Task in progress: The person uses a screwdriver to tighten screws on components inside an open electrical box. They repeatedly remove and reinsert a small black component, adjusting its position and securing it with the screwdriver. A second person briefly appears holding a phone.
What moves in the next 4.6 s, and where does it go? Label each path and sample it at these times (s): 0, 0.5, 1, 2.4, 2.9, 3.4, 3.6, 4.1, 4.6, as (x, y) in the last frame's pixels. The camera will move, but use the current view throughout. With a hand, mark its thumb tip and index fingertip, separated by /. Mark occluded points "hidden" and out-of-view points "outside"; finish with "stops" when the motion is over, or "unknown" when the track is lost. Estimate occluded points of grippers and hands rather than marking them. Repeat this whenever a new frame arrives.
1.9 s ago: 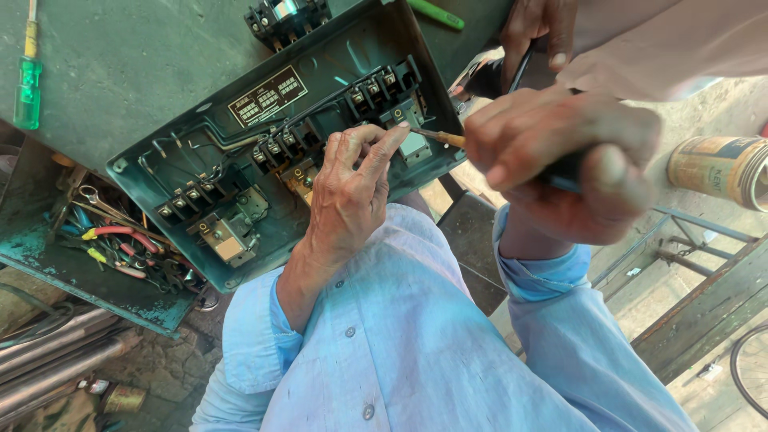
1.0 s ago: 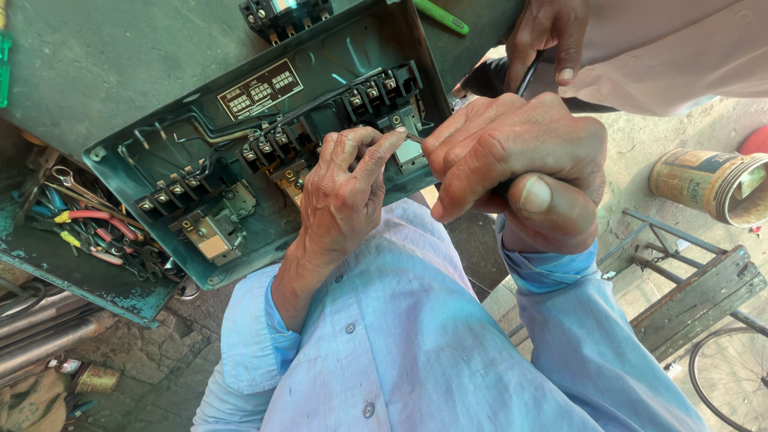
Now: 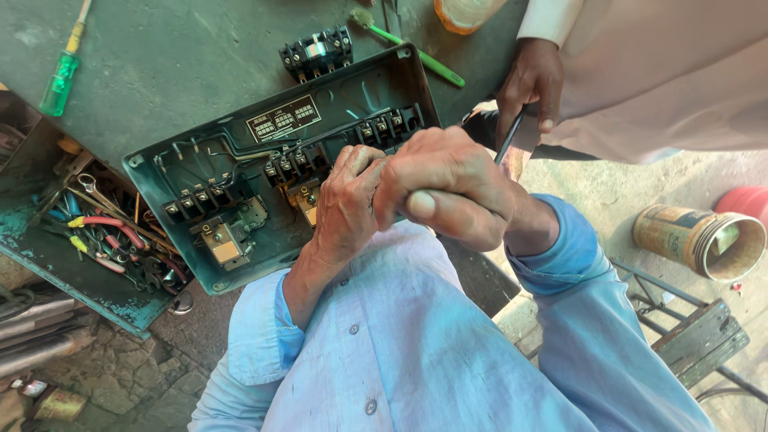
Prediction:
right hand: (414, 216)/(394, 234) (420, 215)/(405, 238) (419, 208)/(402, 234) (464, 183)/(421, 196) (432, 211)/(410, 228) (450, 209)/(419, 234) (454, 203)/(419, 222) (443, 208)/(415, 228) (474, 175)/(431, 185)

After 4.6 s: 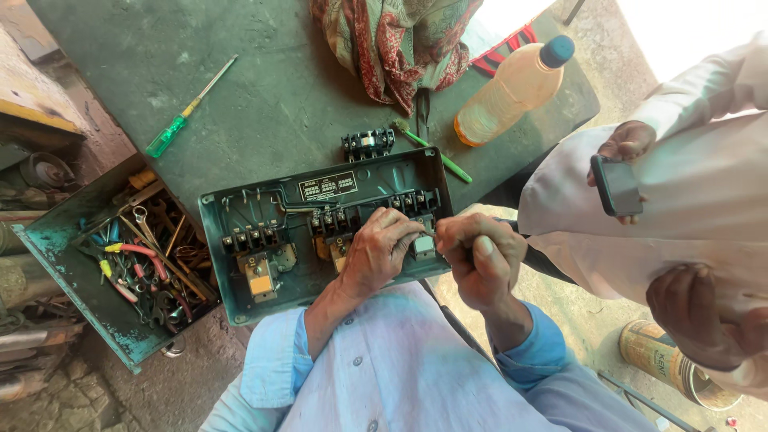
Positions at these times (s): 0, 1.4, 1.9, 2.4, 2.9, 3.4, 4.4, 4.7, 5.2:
screwdriver with dark green handle: hidden (397, 90) (353, 99) (335, 101) stops
small black contactor block: (367, 144) (349, 164) (335, 252) (287, 307) (278, 319) (181, 283) (181, 218) (165, 217) (185, 222)
left hand: (414, 236)/(418, 227) (337, 179)/(330, 156) (324, 247)/(307, 229) (279, 303)/(268, 278) (278, 330)/(266, 299) (196, 293)/(168, 272) (197, 238)/(177, 213) (179, 239)/(160, 214) (201, 243)/(182, 216)
right hand: (482, 234)/(448, 241) (449, 60)/(445, 49) (385, 132)/(380, 108) (331, 284)/(316, 252) (325, 304)/(319, 271) (308, 232)/(297, 211) (277, 203)/(261, 187) (261, 216)/(233, 179) (274, 213)/(237, 177)

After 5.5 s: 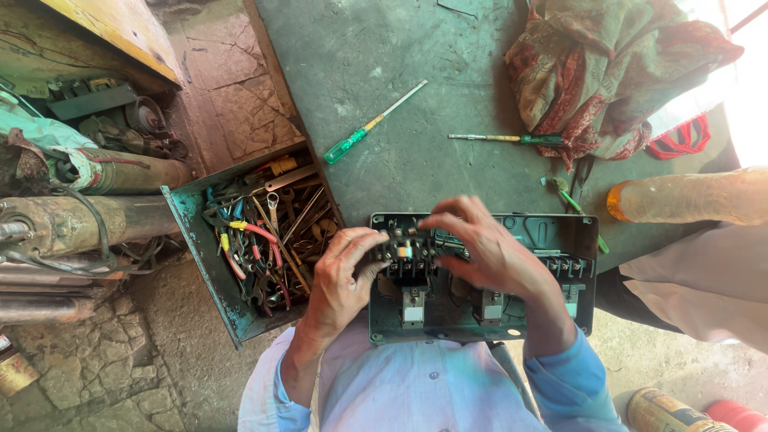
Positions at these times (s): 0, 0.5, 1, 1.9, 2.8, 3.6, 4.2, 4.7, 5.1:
small black contactor block: (403, 250) (441, 237) (430, 251) (435, 249) (430, 247) (427, 242) (431, 245) stops
left hand: (386, 261)/(383, 235) (375, 246)/(390, 222) (392, 236)/(429, 223) (403, 228)/(417, 223) (406, 229)/(419, 224) (400, 227)/(417, 218) (407, 225)/(416, 219) (404, 227)/(414, 221) (397, 225)/(404, 215)
right hand: (441, 263)/(424, 222) (460, 257)/(462, 225) (452, 268)/(450, 234) (458, 268)/(454, 237) (454, 262)/(451, 233) (449, 260)/(448, 230) (451, 264)/(447, 233) (452, 261)/(450, 231) (454, 261)/(454, 231)

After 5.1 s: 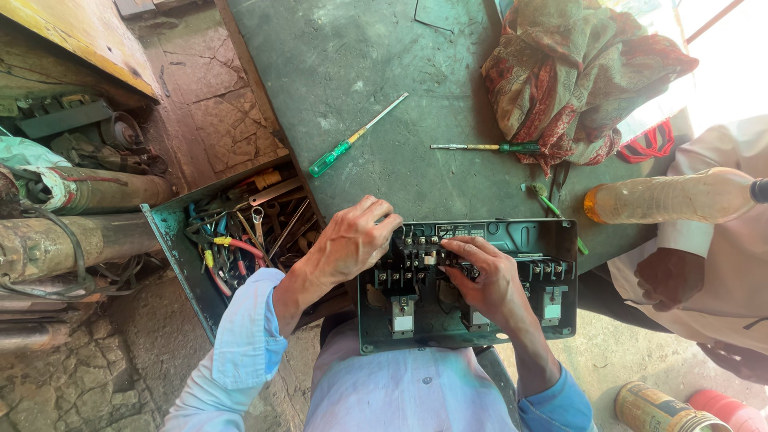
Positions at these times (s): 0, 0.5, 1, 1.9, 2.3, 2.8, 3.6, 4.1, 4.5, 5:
small black contactor block: (424, 254) (422, 256) (418, 257) (408, 254) (405, 256) (400, 251) (399, 252) (396, 257) (397, 259) (402, 262)
left hand: (387, 236)/(393, 226) (389, 240)/(394, 235) (387, 236)/(424, 231) (377, 233)/(423, 231) (389, 233)/(420, 234) (390, 232)/(418, 233) (375, 258)/(385, 234) (369, 270)/(372, 245) (372, 261)/(374, 245) (408, 275)/(401, 228)
right hand: (444, 269)/(443, 239) (441, 272)/(442, 242) (440, 271)/(439, 242) (429, 266)/(426, 238) (426, 270)/(422, 242) (422, 263)/(419, 237) (423, 265)/(417, 241) (424, 261)/(418, 242) (425, 263)/(421, 248) (444, 272)/(453, 235)

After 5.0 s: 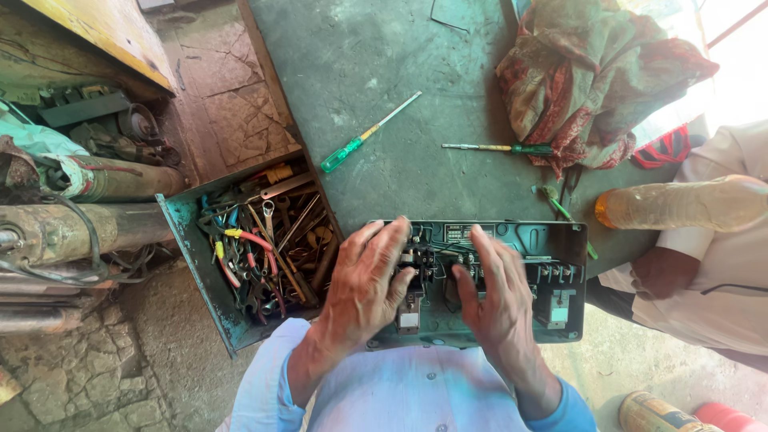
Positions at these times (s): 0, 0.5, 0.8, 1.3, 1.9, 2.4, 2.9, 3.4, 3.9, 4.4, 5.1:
left hand: (415, 274)/(409, 228) (431, 317)/(430, 287) (450, 326)/(459, 300) (439, 328)/(444, 295) (428, 307)/(407, 262) (410, 310)/(388, 267) (411, 338)/(407, 309) (406, 335)/(398, 309) (395, 256)/(396, 245) (398, 254)/(401, 237) (424, 254)/(420, 243)
right hand: (450, 272)/(460, 235) (459, 284)/(474, 253) (461, 290)/(482, 261) (462, 278)/(483, 248) (444, 295)/(472, 260) (431, 325)/(459, 295) (426, 347)/(448, 325) (432, 337)/(442, 314) (430, 271)/(431, 245) (425, 264)/(426, 242) (432, 267)/(429, 243)

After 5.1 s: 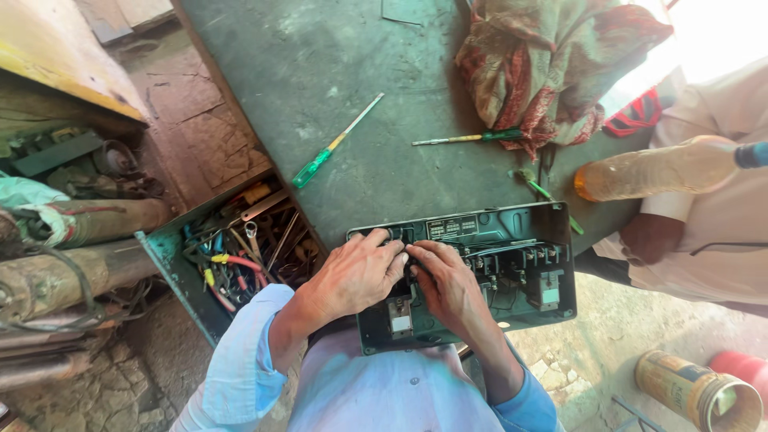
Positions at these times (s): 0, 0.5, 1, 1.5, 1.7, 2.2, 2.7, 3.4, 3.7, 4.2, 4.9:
screwdriver with dark green handle: (469, 138) (460, 140) (453, 148) (442, 292) (410, 301) (375, 292) (367, 284) (362, 291) (368, 292) (369, 292) (382, 293)
small black contactor block: (402, 253) (399, 261) (391, 263) (390, 264) (389, 265) stops
left hand: (405, 260)/(401, 249) (402, 252)/(395, 257) (397, 245)/(381, 262) (381, 261)/(406, 249) (379, 259)/(406, 249) (377, 259)/(404, 250) (378, 263)/(402, 254) (377, 263)/(404, 248) (374, 259)/(404, 249) stops
right hand: (415, 271)/(409, 247) (497, 150)/(495, 142) (495, 157)/(498, 140) (506, 311)/(532, 284) (452, 329)/(473, 306) (393, 314)/(413, 293) (392, 300)/(393, 267) (378, 308)/(378, 277) (378, 304)/(381, 271) (385, 303)/(381, 276) (386, 295)/(397, 269)

